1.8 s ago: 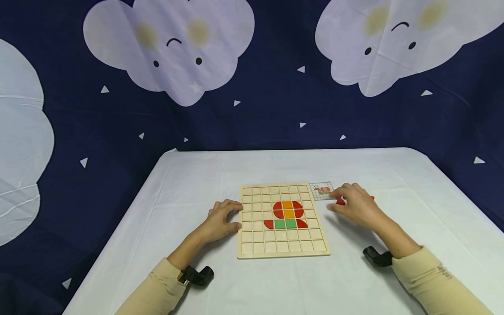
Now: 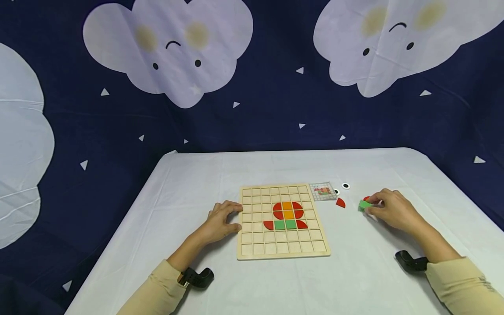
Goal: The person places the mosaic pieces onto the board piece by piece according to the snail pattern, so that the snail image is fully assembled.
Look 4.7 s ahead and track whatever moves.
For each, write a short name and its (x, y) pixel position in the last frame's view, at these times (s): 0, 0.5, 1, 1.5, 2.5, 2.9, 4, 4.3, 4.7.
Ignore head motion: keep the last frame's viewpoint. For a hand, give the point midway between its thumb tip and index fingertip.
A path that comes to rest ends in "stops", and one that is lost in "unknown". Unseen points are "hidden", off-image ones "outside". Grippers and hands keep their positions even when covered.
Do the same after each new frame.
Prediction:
green square tile: (365, 205) (321, 202) (282, 208) (268, 212) (268, 215) stops
right hand: (368, 207) (325, 204) (284, 211) (270, 214) (269, 217) (269, 216) (339, 197) (341, 201) (340, 205)

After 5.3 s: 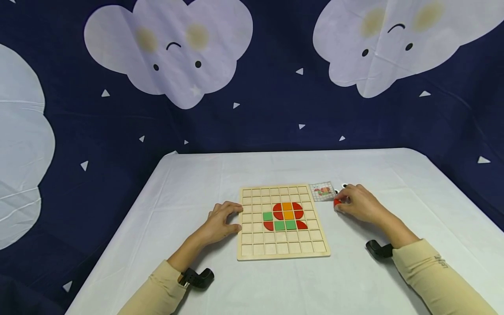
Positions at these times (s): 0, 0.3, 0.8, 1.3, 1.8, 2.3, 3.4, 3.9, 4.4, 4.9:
red quarter-circle tile: (336, 202) (325, 201) (289, 199) (267, 202) (266, 206) stops
right hand: (338, 204) (326, 202) (288, 201) (266, 206) (265, 209) (264, 209) (332, 190) (365, 194) (371, 200) (372, 201)

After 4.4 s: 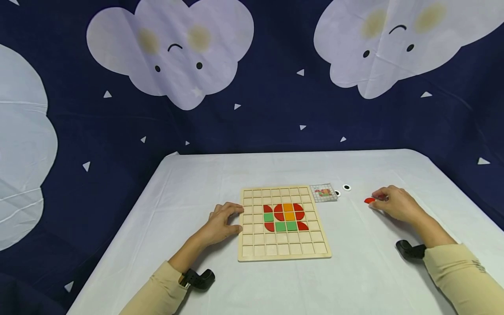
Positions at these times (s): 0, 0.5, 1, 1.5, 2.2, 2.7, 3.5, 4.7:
red quarter-circle tile: (369, 200) (370, 200) (362, 199) (317, 196) (264, 205) (257, 207) stops
right hand: (372, 201) (374, 202) (365, 200) (321, 197) (267, 206) (259, 209) (260, 210) (340, 189)

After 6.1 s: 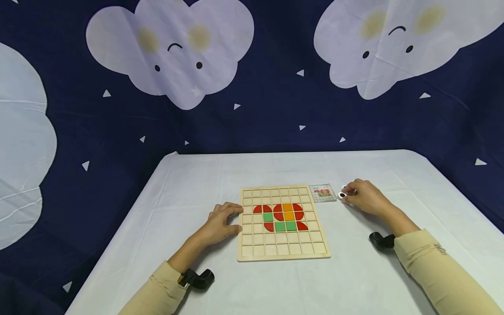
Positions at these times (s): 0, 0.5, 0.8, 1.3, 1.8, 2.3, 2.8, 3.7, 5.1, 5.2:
black and white eye piece: (342, 195) (306, 190) (281, 193) (267, 195) (265, 198) stops
black and white eye piece: (346, 188) (346, 188) (346, 188) (346, 188) (346, 188) (346, 188) (346, 188) (346, 188) (331, 185) (324, 184)
right hand: (345, 196) (309, 192) (283, 195) (268, 197) (267, 201) (269, 200) (304, 182) (347, 185) (334, 187) (326, 186)

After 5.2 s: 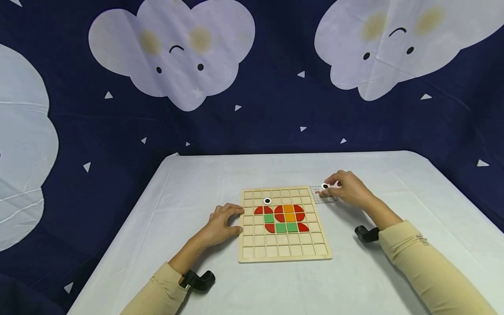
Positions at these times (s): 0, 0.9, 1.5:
black and white eye piece: (325, 186) (261, 196) (257, 199)
right hand: (327, 187) (262, 199) (257, 201)

